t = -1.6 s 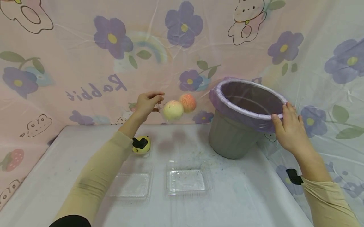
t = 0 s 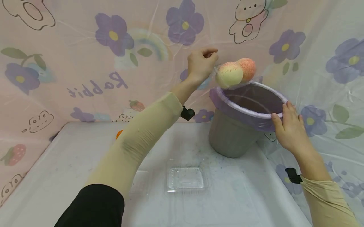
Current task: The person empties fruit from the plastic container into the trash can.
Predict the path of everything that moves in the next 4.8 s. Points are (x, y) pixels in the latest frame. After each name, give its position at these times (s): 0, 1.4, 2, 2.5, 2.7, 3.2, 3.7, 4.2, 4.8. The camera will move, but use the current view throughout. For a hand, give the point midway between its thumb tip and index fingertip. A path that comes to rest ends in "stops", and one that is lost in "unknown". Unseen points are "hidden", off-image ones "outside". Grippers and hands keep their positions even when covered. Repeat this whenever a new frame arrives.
clear plastic container: (236, 76) (248, 90) (246, 90) (247, 88) (243, 83) (223, 71) (199, 83) (191, 109) (187, 138)
pale yellow-green peach: (229, 75) (244, 90) hidden hidden hidden hidden hidden hidden hidden
pink-red peach: (246, 69) (257, 83) hidden hidden hidden hidden hidden hidden hidden
left hand: (218, 52) (250, 70) (247, 70) (237, 61) (229, 58) (199, 62) (177, 77) (176, 99) (179, 123)

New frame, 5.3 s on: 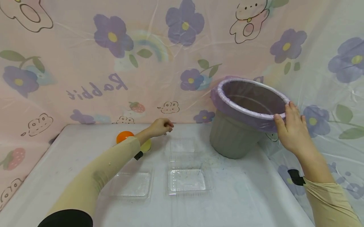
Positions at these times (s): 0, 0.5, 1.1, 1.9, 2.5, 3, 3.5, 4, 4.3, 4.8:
left hand: (173, 128) (172, 130) (171, 129) (158, 116) (125, 120) (119, 128) (121, 131) (122, 131) (122, 130) (124, 126)

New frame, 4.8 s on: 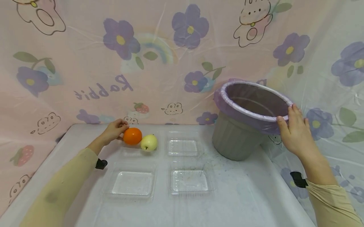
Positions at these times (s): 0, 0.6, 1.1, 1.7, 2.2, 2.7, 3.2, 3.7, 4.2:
clear plastic container: (140, 144) (144, 134) (155, 126) (173, 110) (191, 92) (215, 80) (238, 79) (247, 86) (252, 90)
orange: (133, 136) (136, 128) (147, 121) (164, 105) (181, 88) (203, 75) (227, 74) (239, 79) (248, 86)
yellow-green pear: (149, 143) (155, 132) (167, 123) (185, 107) (205, 90) (227, 79) (248, 78) (256, 82) (260, 85)
left hand: (129, 126) (131, 118) (138, 111) (154, 95) (170, 77) (192, 63) (214, 60) (229, 62) (242, 64)

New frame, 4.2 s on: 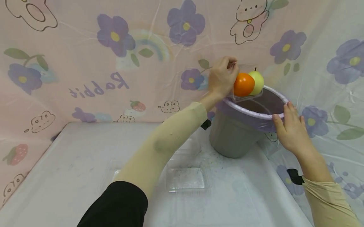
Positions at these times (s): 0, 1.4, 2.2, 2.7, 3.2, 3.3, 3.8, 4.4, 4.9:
clear plastic container: (248, 88) (256, 87) (253, 85) (243, 80) (222, 77) (216, 78) (184, 89) (159, 111) (146, 126)
left hand: (238, 62) (266, 71) (241, 59) (221, 57) (195, 59) (190, 60) (161, 74) (143, 96) (133, 109)

